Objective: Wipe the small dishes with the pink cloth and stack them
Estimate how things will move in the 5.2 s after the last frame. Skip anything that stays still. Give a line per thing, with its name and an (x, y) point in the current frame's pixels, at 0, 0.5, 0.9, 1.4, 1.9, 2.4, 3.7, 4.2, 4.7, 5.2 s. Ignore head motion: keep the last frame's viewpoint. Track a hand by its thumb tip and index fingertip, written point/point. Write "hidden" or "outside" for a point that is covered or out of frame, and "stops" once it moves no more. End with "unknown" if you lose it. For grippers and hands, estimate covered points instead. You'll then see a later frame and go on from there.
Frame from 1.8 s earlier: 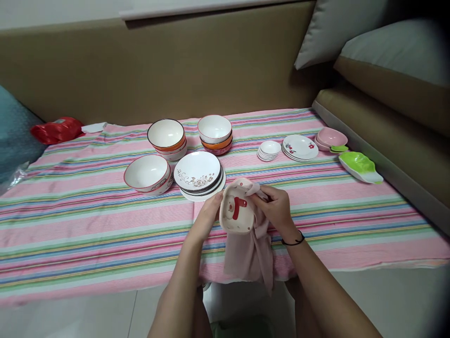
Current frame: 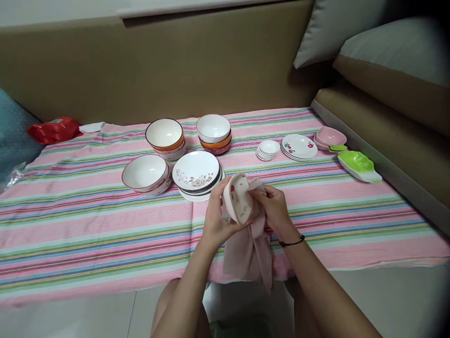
cream square dish with red-scarf bear: (238, 198) (232, 193) (243, 187) (250, 209) (250, 214) (239, 197) (233, 192) (224, 187) (228, 190) (229, 192)
left hand: (253, 223)/(229, 181) (248, 215)/(224, 185) (248, 225)/(235, 183) (255, 235)/(244, 183) (254, 239)/(246, 188) (246, 220)/(228, 179) (239, 216)/(222, 180) (236, 204)/(209, 173) (237, 214)/(219, 178) (211, 191)/(223, 178)
right hand: (250, 191)/(253, 193) (243, 196)/(245, 200) (253, 187)/(256, 189) (251, 189)/(254, 193) (250, 191)/(254, 196) (248, 193)/(253, 200) (250, 190)/(250, 193) (245, 199)/(247, 206) (250, 195)/(255, 205) (247, 197)/(254, 207)

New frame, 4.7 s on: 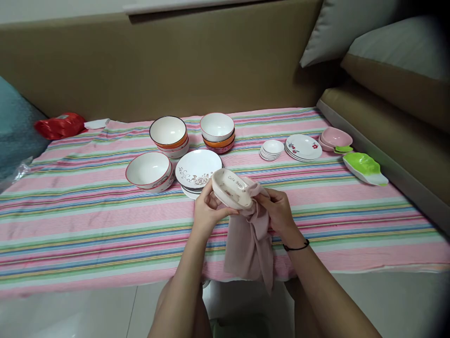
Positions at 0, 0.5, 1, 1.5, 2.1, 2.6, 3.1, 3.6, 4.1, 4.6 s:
cream square dish with red-scarf bear: (231, 189) (232, 191) (232, 199) (231, 198) (233, 201) (227, 196) (235, 203) (234, 209) (230, 192) (232, 190)
pink cloth: (250, 240) (249, 241) (249, 246) (249, 249) (249, 248) (247, 246) (249, 251) (249, 252) (248, 246) (248, 245)
left hand: (240, 213)/(222, 176) (214, 189)/(226, 177) (213, 185)/(234, 185) (218, 198)/(227, 180) (215, 186)/(232, 190) (211, 191)/(223, 183) (217, 187)/(239, 194) (219, 191)/(238, 195) (222, 195)/(223, 175) (243, 213)/(216, 170)
right hand: (253, 195)/(258, 205) (250, 196)/(257, 206) (242, 201)/(248, 209) (233, 213)/(245, 222) (238, 207)/(245, 214) (229, 213)/(242, 223) (240, 206)/(250, 216) (242, 205)/(251, 214) (243, 202)/(261, 213) (247, 198)/(244, 212)

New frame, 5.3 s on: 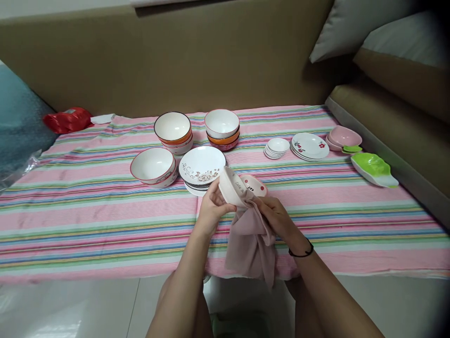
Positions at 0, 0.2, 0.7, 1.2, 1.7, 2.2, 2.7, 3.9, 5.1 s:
cream square dish with red-scarf bear: (233, 188) (236, 189) (239, 206) (239, 205) (242, 206) (243, 209) (239, 206) (223, 197) (260, 193)
pink cloth: (251, 240) (251, 242) (251, 249) (251, 251) (251, 251) (251, 252) (250, 252) (251, 245) (251, 247)
left hand: (237, 207)/(228, 175) (222, 189)/(236, 182) (227, 185)/(249, 199) (231, 187)/(252, 202) (233, 188)/(246, 192) (236, 190)/(248, 199) (230, 188)/(244, 197) (202, 190)/(219, 185) (251, 216)/(236, 184)
right hand: (253, 199)/(262, 214) (250, 203)/(264, 215) (249, 208)/(249, 209) (241, 209)/(237, 211) (247, 204)/(243, 206) (246, 206)/(242, 211) (240, 218)/(238, 224) (257, 211)/(264, 228) (274, 197)/(269, 191)

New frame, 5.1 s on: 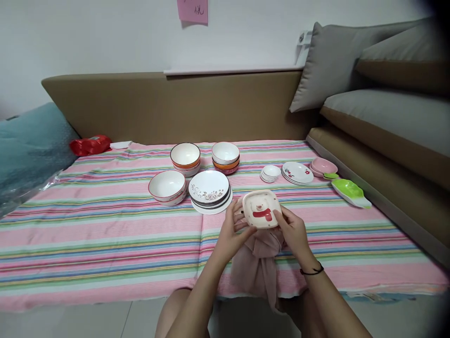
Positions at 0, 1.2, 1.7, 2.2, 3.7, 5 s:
cream square dish with red-scarf bear: (262, 208) (247, 209) (247, 209) (247, 209) (299, 167) (299, 166)
left hand: (255, 227)/(241, 200) (236, 207)/(233, 201) (236, 207)/(233, 206) (237, 208)/(234, 206) (246, 224)/(251, 204) (245, 218)/(244, 197)
right hand: (273, 211)/(269, 208) (265, 213)/(262, 206) (264, 214)/(262, 208) (264, 214)/(261, 210) (307, 172)/(310, 168) (310, 172)/(314, 169)

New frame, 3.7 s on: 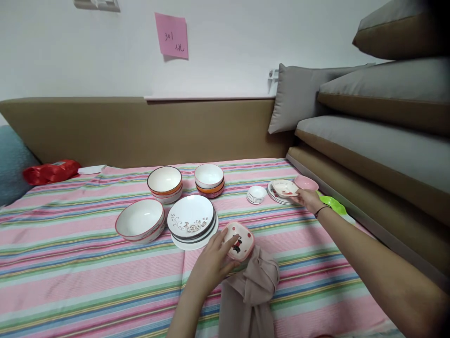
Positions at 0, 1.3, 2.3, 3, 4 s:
pink cloth: (250, 293) (250, 293) (250, 293) (264, 290) (250, 305)
left hand: (236, 263)/(240, 236) (234, 256)/(232, 229) (225, 240)/(222, 229) (278, 296)/(269, 282) (246, 259)/(255, 260)
right hand: (293, 192)/(296, 189) (296, 194)/(299, 191) (285, 236)/(292, 237) (288, 217)/(288, 234) (255, 266)/(260, 271)

